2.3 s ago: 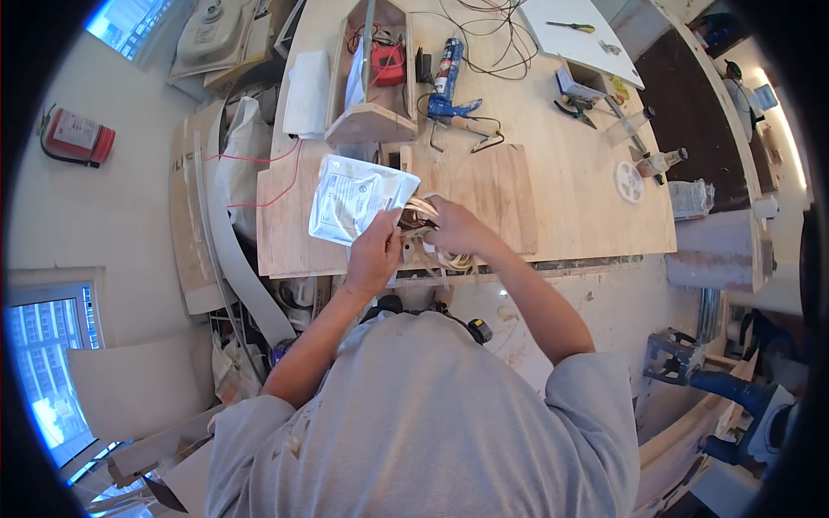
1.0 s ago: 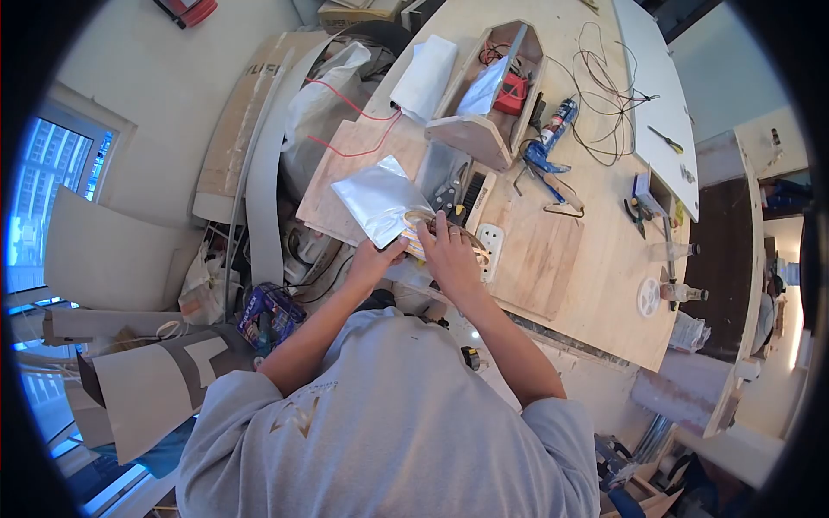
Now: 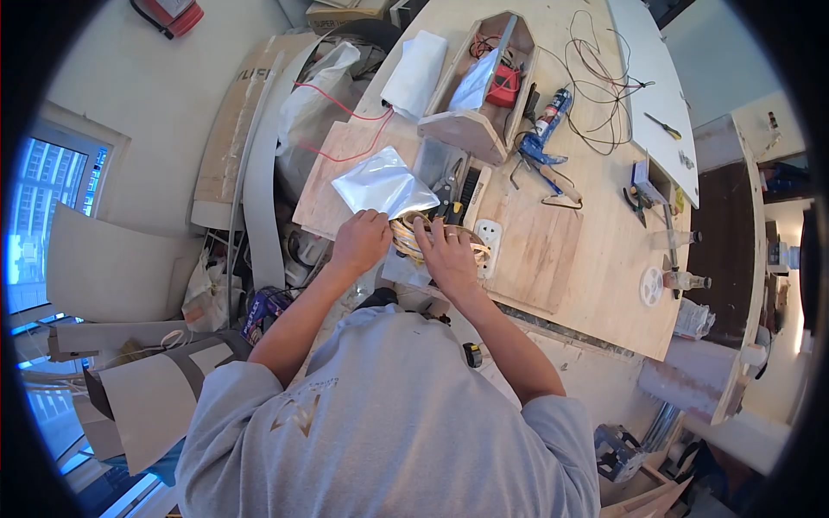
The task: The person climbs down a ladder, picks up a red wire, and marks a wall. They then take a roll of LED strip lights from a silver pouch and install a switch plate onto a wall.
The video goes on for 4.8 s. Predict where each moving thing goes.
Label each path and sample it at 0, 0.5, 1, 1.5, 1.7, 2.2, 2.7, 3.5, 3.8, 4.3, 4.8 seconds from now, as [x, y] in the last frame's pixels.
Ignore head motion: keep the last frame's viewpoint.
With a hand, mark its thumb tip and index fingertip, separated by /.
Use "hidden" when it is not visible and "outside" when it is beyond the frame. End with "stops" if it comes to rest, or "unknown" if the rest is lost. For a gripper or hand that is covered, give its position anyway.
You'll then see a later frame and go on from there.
silver foil pouch: [382, 185] [377, 185] [384, 174] [399, 209] [397, 212] [405, 176] [401, 178] [402, 170] [402, 174] [408, 197] [410, 196]
coil of LED strip lights: [438, 240] [442, 240] [442, 215] [474, 229] [476, 248] [457, 263] [457, 248] [464, 241] [462, 239] [464, 252] [468, 258]
left hand: [387, 225]/[382, 225] [396, 224]/[390, 225] [413, 210]/[400, 211] [442, 215]/[437, 205] [447, 213]/[445, 203] [467, 209]/[469, 199] [429, 222]/[415, 198] [428, 218]/[417, 203] [426, 213]/[417, 211] [436, 226]/[429, 230] [436, 227]/[430, 237]
right hand: [433, 245]/[422, 220] [429, 245]/[423, 223] [471, 217]/[461, 193] [487, 247]/[469, 212] [478, 258]/[463, 225] [461, 266]/[451, 235] [460, 258]/[451, 231] [466, 248]/[462, 221] [466, 251]/[459, 227] [468, 261]/[462, 231] [472, 268]/[466, 242]

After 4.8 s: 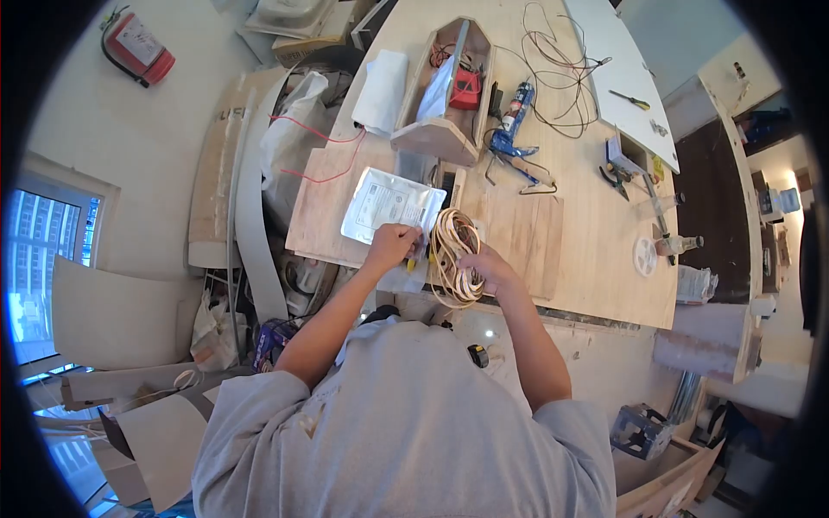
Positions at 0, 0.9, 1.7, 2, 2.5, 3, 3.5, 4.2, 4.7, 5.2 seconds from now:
silver foil pouch: [391, 207] [389, 208] [387, 209] [387, 208] [396, 213] [395, 219] [389, 208] [390, 204] [384, 225] [381, 217]
coil of LED strip lights: [455, 256] [481, 250] [460, 260] [465, 260] [461, 263] [447, 254] [453, 259] [454, 258] [450, 257] [446, 256]
left hand: [419, 232]/[416, 243] [431, 231]/[415, 230] [426, 233]/[421, 234] [417, 232]/[411, 237] [433, 240]/[423, 240] [434, 236]/[425, 232] [427, 230]/[426, 219] [426, 232]/[440, 204] [423, 242]/[415, 216] [420, 237]/[423, 208]
right hand: [459, 265]/[450, 241] [481, 261]/[474, 248] [463, 272]/[458, 253] [469, 271]/[463, 251] [464, 273]/[457, 246] [452, 265]/[442, 246] [456, 267]/[448, 232] [455, 268]/[443, 235] [452, 264]/[443, 233] [443, 263]/[438, 247]

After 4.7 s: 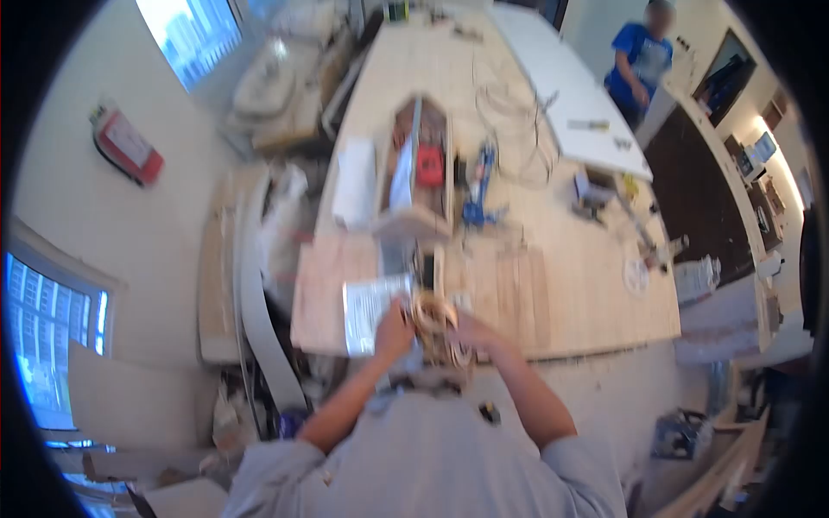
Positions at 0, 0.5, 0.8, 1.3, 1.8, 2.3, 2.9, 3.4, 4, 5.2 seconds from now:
silver foil pouch: [376, 312] [370, 306] [369, 298] [353, 308] [360, 303] [366, 312] [348, 317] [339, 298] [323, 301] [330, 306]
coil of LED strip lights: [439, 332] [436, 331] [431, 324] [426, 330] [421, 327] [421, 328] [410, 328] [401, 333] [393, 333] [392, 341]
left hand: [413, 321]/[402, 298] [409, 317]/[407, 291] [407, 311]/[401, 283] [397, 318]/[394, 290] [400, 317]/[392, 285] [400, 320]/[386, 293] [378, 318]/[378, 316] [365, 320]/[363, 316] [349, 319]/[346, 316] [359, 326]/[353, 322]
right hand: [441, 338]/[429, 311] [434, 337]/[427, 323] [425, 330]/[417, 316] [410, 313]/[407, 320] [406, 312]/[405, 303] [413, 328]/[407, 311] [403, 336]/[389, 310] [394, 343]/[380, 322] [378, 336]/[369, 325] [366, 323]/[379, 300]

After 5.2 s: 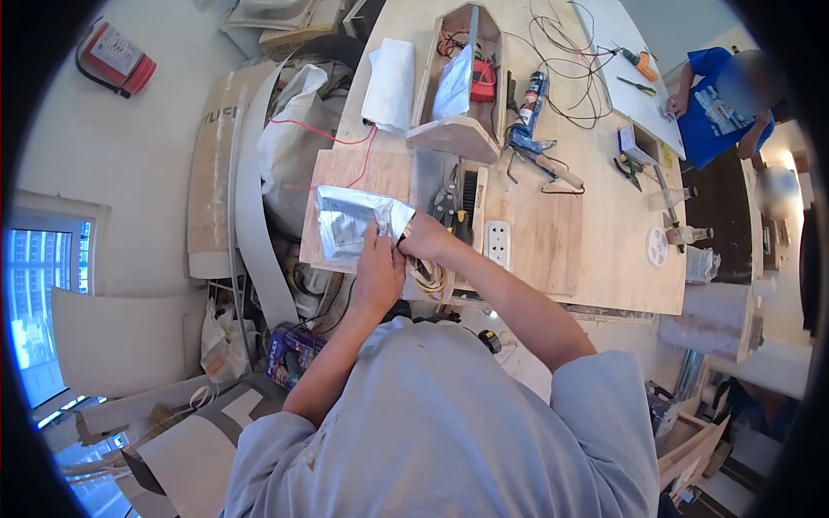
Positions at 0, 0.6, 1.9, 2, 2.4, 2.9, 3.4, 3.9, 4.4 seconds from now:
silver foil pouch: [360, 223] [359, 198] [382, 168] [392, 155] [380, 169] [398, 193] [413, 216] [380, 204] [380, 203]
coil of LED strip lights: [426, 268] [425, 251] [459, 231] [458, 223] [436, 239] [431, 238] [394, 213] [376, 177] [376, 170]
left hand: [394, 249]/[387, 244] [388, 236]/[384, 231] [426, 212]/[419, 202] [419, 212]/[413, 202] [385, 213]/[399, 225] [388, 217]/[411, 226] [385, 220]/[407, 215] [352, 217]/[351, 230] [379, 211]/[356, 191]
right hand: [399, 246]/[413, 219] [397, 234]/[417, 186] [439, 202]/[433, 194] [444, 195]/[436, 189] [424, 213]/[414, 212] [451, 198]/[426, 211] [392, 260]/[386, 194] [350, 168]/[366, 158] [348, 156]/[359, 148]

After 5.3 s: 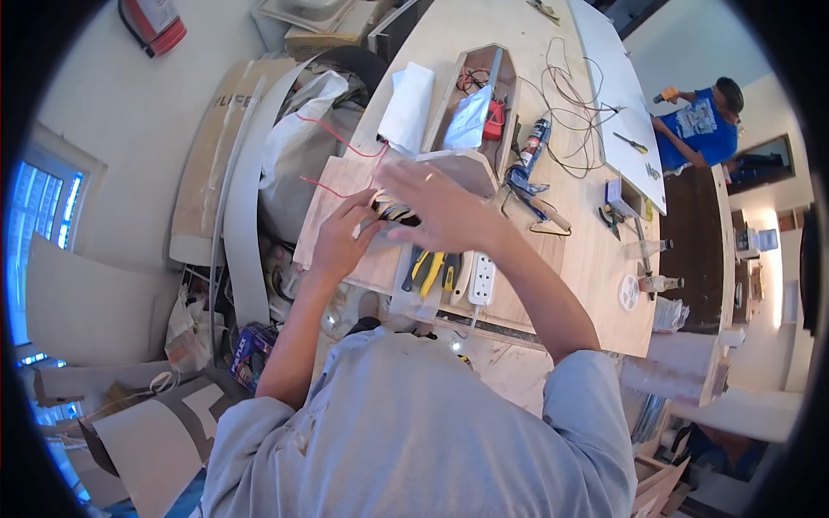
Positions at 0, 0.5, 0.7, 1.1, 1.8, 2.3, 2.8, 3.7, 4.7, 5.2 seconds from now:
silver foil pouch: [386, 228] [402, 216] [413, 156] [474, 116] [466, 110] [466, 110] [466, 110] [466, 110] hidden hidden
coil of LED strip lights: [395, 211] [394, 196] [397, 126] [481, 109] [489, 99] [489, 99] [489, 99] [489, 99] hidden hidden
yellow and black pliers and snips: [429, 268] [429, 268] [429, 268] [429, 268] [446, 248] [438, 239] [404, 242] [398, 252] stops
wooden-handled wire brush: [462, 275] [462, 275] [462, 275] [462, 275] [462, 275] [459, 219] [442, 210] [448, 227] [448, 227] hidden
white power strip: [482, 278] [482, 278] [482, 278] [482, 278] [482, 277] [471, 269] [447, 254] [454, 261] [454, 261] hidden
left hand: [382, 227]/[374, 213] [394, 214]/[382, 194] [397, 146]/[385, 136] [476, 134]/[464, 133] [455, 257]/[438, 212] [438, 262]/[420, 215] [413, 241]/[394, 199] [429, 174]/[428, 146] [590, 420]/[588, 417] [676, 370]/[675, 369]
right hand: [400, 236]/[387, 186] [467, 234]/[475, 205] [499, 272]/[498, 260] [473, 313]/[475, 300] [474, 295]/[500, 277] [456, 286]/[486, 269] [442, 280]/[466, 255] [479, 424]/[490, 425] [581, 440]/[578, 437] [591, 446]/[589, 448]

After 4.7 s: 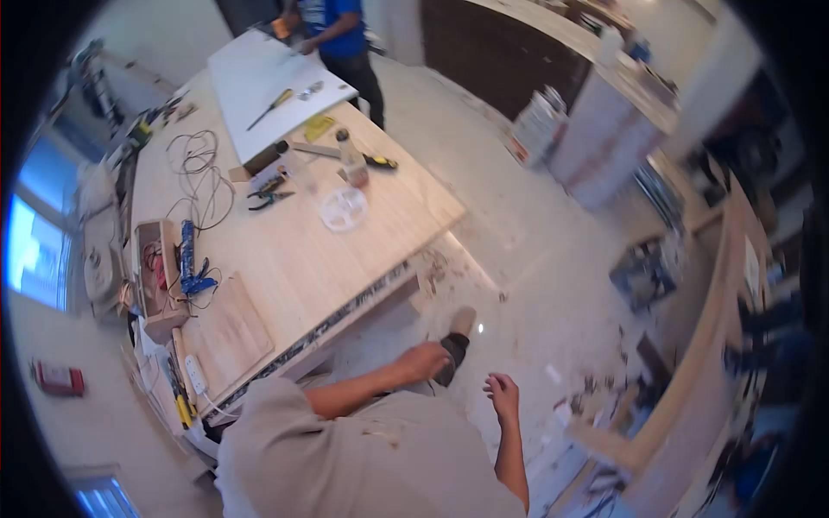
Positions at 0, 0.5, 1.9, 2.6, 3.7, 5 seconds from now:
left hand: [446, 362]/[446, 359] [530, 165]/[530, 164] [418, 12]/[419, 15] outside outside outside
right hand: [492, 375]/[490, 373] [590, 323]/[589, 327] [445, 12]/[444, 14] outside outside outside

